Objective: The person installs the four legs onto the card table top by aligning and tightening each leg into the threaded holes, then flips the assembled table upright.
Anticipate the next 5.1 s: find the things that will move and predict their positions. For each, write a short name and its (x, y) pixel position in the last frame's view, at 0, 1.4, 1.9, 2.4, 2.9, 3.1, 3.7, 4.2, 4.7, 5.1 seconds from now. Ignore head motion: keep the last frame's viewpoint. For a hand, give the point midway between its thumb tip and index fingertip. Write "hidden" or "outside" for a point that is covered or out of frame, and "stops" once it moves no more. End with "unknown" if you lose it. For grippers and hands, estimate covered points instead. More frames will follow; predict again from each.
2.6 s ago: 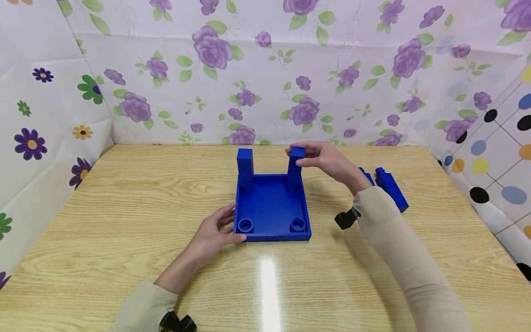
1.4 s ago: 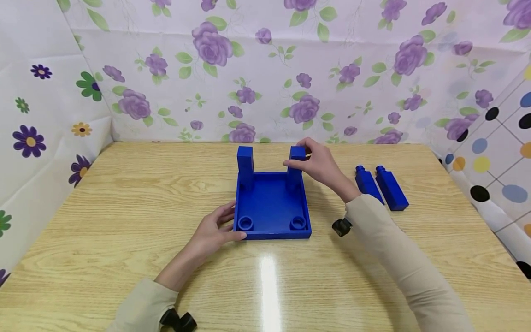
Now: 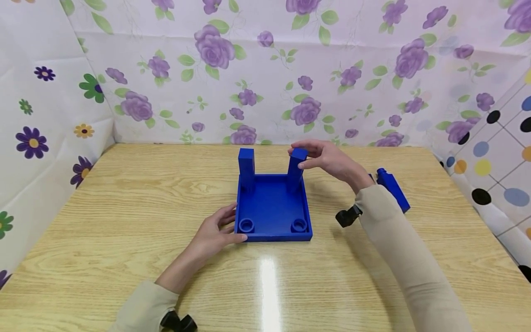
blue table leg: (371, 176) (371, 176) (371, 176) (371, 176) (371, 176) (371, 176) (368, 190) (366, 190) (363, 190) (357, 183)
right hand: (291, 156) (290, 157) (290, 157) (305, 146) (353, 167) (365, 177) (366, 195) (365, 199) (365, 197) (363, 189)

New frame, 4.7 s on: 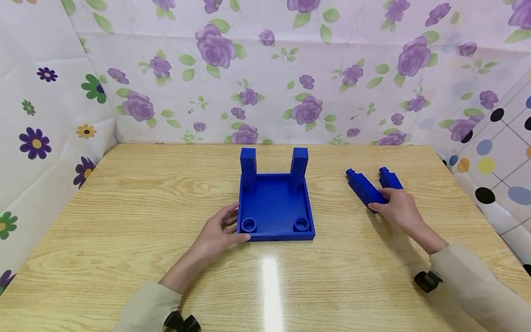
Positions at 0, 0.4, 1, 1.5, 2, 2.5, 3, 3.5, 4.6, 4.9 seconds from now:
blue table leg: (366, 190) (360, 183) (347, 177) (339, 186) (309, 187) (272, 194) (248, 205) (245, 210) stops
right hand: (367, 197) (365, 188) (356, 177) (345, 164) (308, 166) (264, 174) (239, 183) (233, 193) (241, 198) (239, 202)

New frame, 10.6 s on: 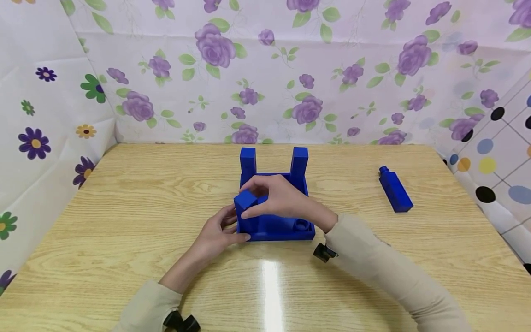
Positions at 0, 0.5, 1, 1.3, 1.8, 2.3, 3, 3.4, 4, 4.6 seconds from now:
blue table leg: (396, 190) (396, 190) (396, 190) (396, 190) (396, 190) (396, 190) (396, 190) (396, 190) (394, 190) (382, 180)
right hand: (240, 205) (241, 205) (240, 205) (239, 204) (239, 203) (293, 187) (388, 174) (397, 187) (392, 197) (384, 186)

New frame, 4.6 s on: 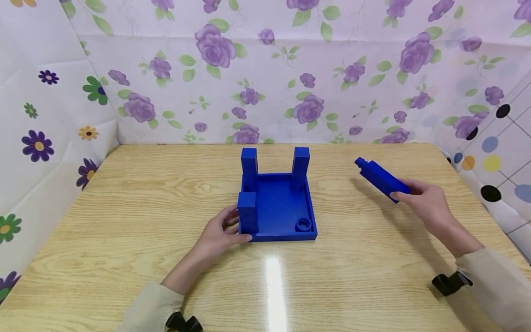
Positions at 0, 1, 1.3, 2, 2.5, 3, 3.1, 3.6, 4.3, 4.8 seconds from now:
blue table leg: (383, 180) (364, 179) (352, 185) (315, 202) (308, 210) stops
right hand: (387, 185) (376, 164) (356, 167) (308, 183) (297, 193) (297, 197) (298, 197) (303, 197) (302, 202) (302, 196)

